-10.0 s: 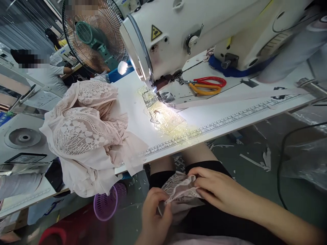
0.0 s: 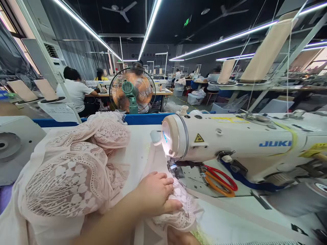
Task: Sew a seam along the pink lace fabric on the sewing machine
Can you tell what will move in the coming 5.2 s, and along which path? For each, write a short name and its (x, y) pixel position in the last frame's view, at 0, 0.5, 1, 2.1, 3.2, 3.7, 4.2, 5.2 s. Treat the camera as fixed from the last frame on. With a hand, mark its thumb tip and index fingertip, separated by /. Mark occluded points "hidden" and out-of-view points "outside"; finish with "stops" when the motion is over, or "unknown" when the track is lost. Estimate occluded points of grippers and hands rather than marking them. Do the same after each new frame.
pink lace bra piece: (168, 208) (167, 206) (161, 203) (155, 209) (155, 197) (154, 191) (152, 188) (155, 187)
left hand: (182, 209)/(174, 189) (183, 210)/(170, 191) (176, 202)/(168, 181) (170, 213)/(165, 201) (169, 194)/(170, 193) (169, 185)/(168, 184) (165, 180)/(167, 177) (160, 170)/(156, 175)

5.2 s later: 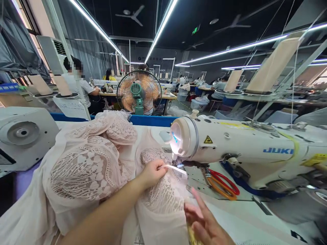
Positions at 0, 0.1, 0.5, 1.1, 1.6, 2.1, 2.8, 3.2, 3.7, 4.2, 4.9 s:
pink lace bra piece: (161, 184) (160, 183) (157, 186) (160, 183) (160, 181) (160, 181) (160, 180) (160, 179) (159, 178) (163, 176) (162, 174)
left hand: (166, 168)/(162, 173) (163, 166)/(160, 171) (173, 187)/(177, 178) (177, 192)/(176, 181) (180, 191)/(175, 178) (180, 190)/(175, 179) (179, 191)/(174, 178) (177, 190)/(173, 176) (171, 182)/(171, 176) (164, 215)/(169, 177) (162, 212)/(168, 175)
right hand: (192, 216)/(187, 190) (182, 220)/(175, 203) (178, 203)/(188, 217) (188, 202)/(181, 190) (184, 195)/(176, 185) (183, 194)/(175, 185) (181, 192)/(174, 182) (181, 190)/(174, 181) (180, 186)/(175, 177) (184, 196)/(177, 196) (183, 193)/(178, 196)

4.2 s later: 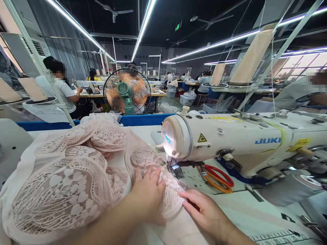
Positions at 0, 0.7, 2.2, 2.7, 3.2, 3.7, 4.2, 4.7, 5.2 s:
pink lace bra piece: (158, 180) (158, 178) (154, 171) (154, 169) (155, 167) (154, 168) (154, 165) (153, 160) (153, 157)
left hand: (163, 225)/(165, 181) (161, 223)/(164, 178) (156, 194)/(158, 163) (154, 186)/(155, 159) (152, 179)/(153, 155) (185, 223)/(177, 198) (176, 207)/(173, 187) (168, 191)/(170, 187) (175, 210)/(171, 200)
right hand: (183, 200)/(175, 199) (181, 197)/(176, 199) (181, 192)/(172, 182) (181, 193)/(173, 184) (179, 192)/(173, 187) unknown

